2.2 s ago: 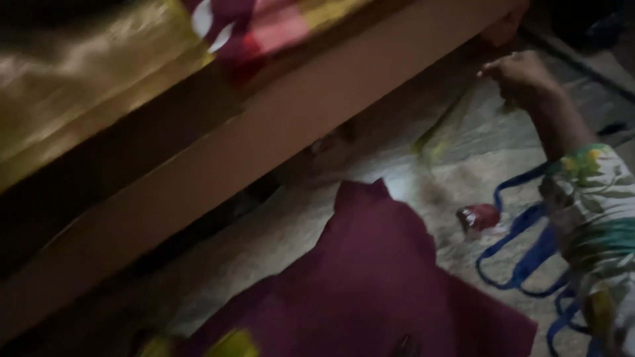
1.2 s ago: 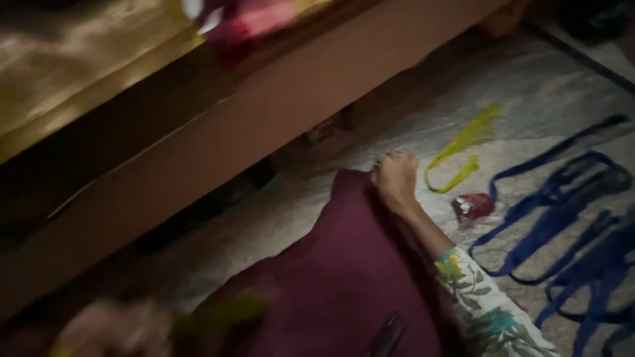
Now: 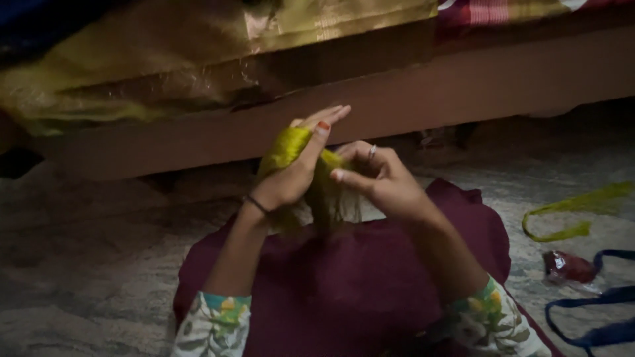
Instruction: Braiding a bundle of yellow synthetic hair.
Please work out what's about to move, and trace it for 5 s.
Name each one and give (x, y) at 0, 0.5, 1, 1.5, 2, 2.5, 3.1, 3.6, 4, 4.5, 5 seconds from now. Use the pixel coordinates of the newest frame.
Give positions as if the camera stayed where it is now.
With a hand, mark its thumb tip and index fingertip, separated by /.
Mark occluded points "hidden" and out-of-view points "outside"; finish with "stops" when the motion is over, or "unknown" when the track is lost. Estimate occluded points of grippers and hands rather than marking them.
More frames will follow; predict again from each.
large bundle of yellow synthetic hair: (298, 154) (299, 158) (292, 149) (291, 147) (288, 145) (283, 144) (285, 147) (280, 149) (280, 149) (276, 144) (265, 144)
left hand: (325, 122)/(347, 109) (327, 123)/(351, 115) (317, 117)/(347, 116) (316, 117)/(348, 120) (314, 117)/(347, 128) (312, 116)/(340, 122) (310, 121)/(341, 134) (304, 122)/(323, 117) (307, 122)/(325, 117) (299, 118)/(308, 105) (283, 117)/(306, 111)
right hand: (334, 175)/(332, 171) (332, 178)/(333, 176) (333, 171)/(322, 165) (326, 174)/(326, 171) (326, 170)/(322, 160) (337, 164)/(330, 159) (318, 169)/(315, 167) (332, 168)/(325, 165) (313, 174)/(309, 166) (327, 169)/(324, 167) (330, 175)/(321, 180)

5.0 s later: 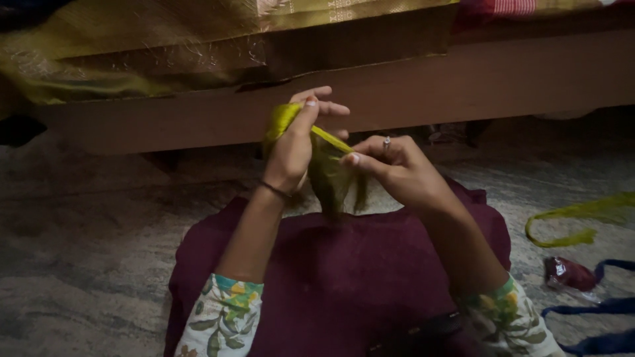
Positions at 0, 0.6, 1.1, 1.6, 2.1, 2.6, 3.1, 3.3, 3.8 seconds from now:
left hand: (308, 97)/(330, 94) (312, 97)/(336, 95) (305, 95)/(320, 84) (312, 98)/(325, 85) (314, 96)/(328, 81) (312, 95)/(324, 80) (314, 99)/(326, 82) (312, 100)/(326, 87) (315, 101)/(327, 87)
right hand: (351, 158)/(341, 163) (347, 166)/(338, 156) (353, 151)/(346, 150) (342, 165)/(341, 165) (327, 159)/(323, 152) (347, 143)/(337, 139) (342, 156)/(342, 158) (348, 154)/(339, 155) (346, 146)/(336, 145)

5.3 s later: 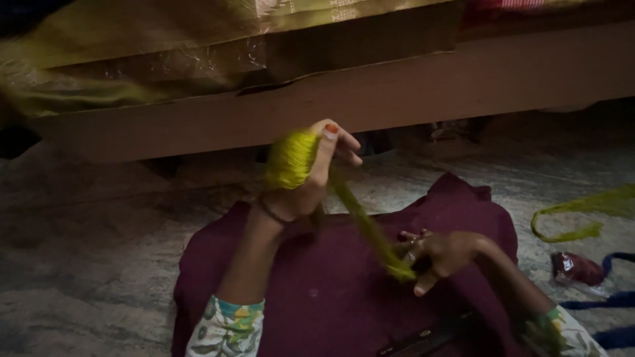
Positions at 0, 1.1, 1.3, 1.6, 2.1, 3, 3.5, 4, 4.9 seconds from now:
large bundle of yellow synthetic hair: (296, 161) (275, 155) (288, 155) (308, 147) (293, 135) (289, 126) (281, 124) (282, 127) (305, 144)
left hand: (336, 129)/(354, 146) (279, 123)/(313, 130) (310, 122)/(342, 127) (350, 119)/(369, 113) (333, 100)/(358, 105) (315, 86)/(348, 103) (302, 83)/(334, 104) (303, 87)/(336, 109) (344, 113)/(359, 100)
right hand: (417, 293)/(394, 273) (384, 202)/(376, 206) (385, 184)/(379, 175) (342, 165)/(345, 152) (339, 164)/(334, 162) (336, 169)/(332, 163) (353, 156)/(342, 155) (363, 162)/(353, 175) (350, 145)/(345, 137)

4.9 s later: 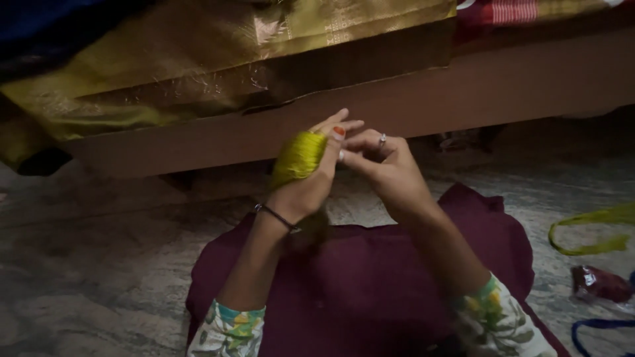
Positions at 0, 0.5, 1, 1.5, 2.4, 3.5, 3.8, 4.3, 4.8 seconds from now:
large bundle of yellow synthetic hair: (302, 159) (312, 158) (316, 166) (309, 154) (255, 170) (279, 188) (270, 191) (294, 197) (352, 237)
left hand: (336, 128)/(352, 115) (339, 139)/(361, 161) (298, 109)/(342, 94) (338, 119)/(363, 92) (252, 121)/(278, 113) (281, 143)/(296, 143) (272, 149)/(294, 155) (296, 162)/(316, 169) (344, 216)/(381, 218)
right hand: (344, 157)/(340, 150) (375, 122)/(369, 125) (401, 129)/(401, 119) (350, 160)/(342, 136) (341, 191)/(332, 198) (324, 193)/(313, 181) (324, 209)/(314, 219) (354, 215)/(353, 234) (412, 169)/(415, 166)

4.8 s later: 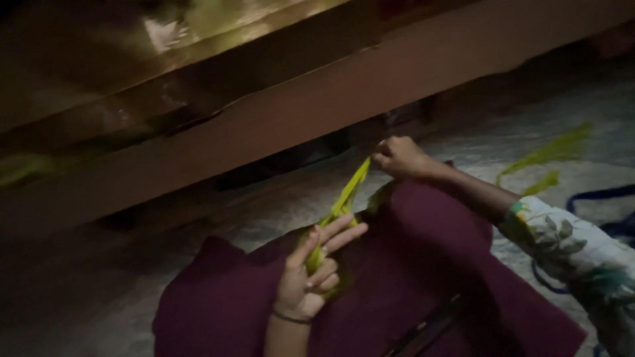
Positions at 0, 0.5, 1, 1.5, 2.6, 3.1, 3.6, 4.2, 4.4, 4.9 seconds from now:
large bundle of yellow synthetic hair: (322, 250) (294, 262) (306, 247) (320, 230) (269, 207) (253, 208) (249, 205) (247, 207) (248, 206) (239, 208)
thin strand of yellow hair: (355, 181) (439, 158) (468, 145) (502, 131) (532, 189) stops
left hand: (309, 230)/(349, 222) (253, 251)/(275, 248) unknown
right hand: (373, 158)/(376, 154) (485, 122)/(492, 123) (541, 108)/(551, 108) (466, 157)/(468, 156) (325, 223)/(330, 215) (319, 218)/(307, 223) (323, 209)/(308, 206) (317, 208)/(308, 210) (311, 219)/(299, 217) (317, 214)/(305, 206)

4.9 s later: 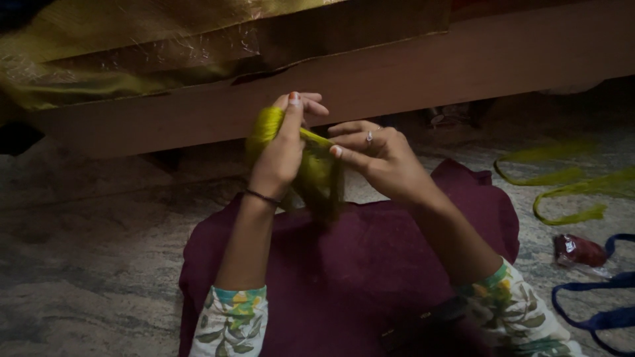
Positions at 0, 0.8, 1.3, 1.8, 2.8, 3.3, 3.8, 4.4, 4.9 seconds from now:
large bundle of yellow synthetic hair: (270, 132) (263, 136) (271, 136) (272, 136) (263, 131) (259, 124) (252, 125) (244, 127) (258, 144)
left hand: (291, 95)/(322, 113) (283, 96)/(313, 92) (294, 99)/(322, 121) (295, 98)/(321, 99) (287, 96)/(313, 121) (280, 90)/(304, 116) (268, 88)/(293, 112) (260, 90)/(286, 114) (291, 108)/(315, 134)
right hand: (335, 152)/(325, 146) (333, 158)/(328, 153) (323, 165)/(322, 166) (319, 168)/(311, 159) (299, 156)/(298, 153) (318, 147)/(316, 144) (317, 152)/(315, 152) (319, 161)/(311, 164) (362, 260)/(325, 248)

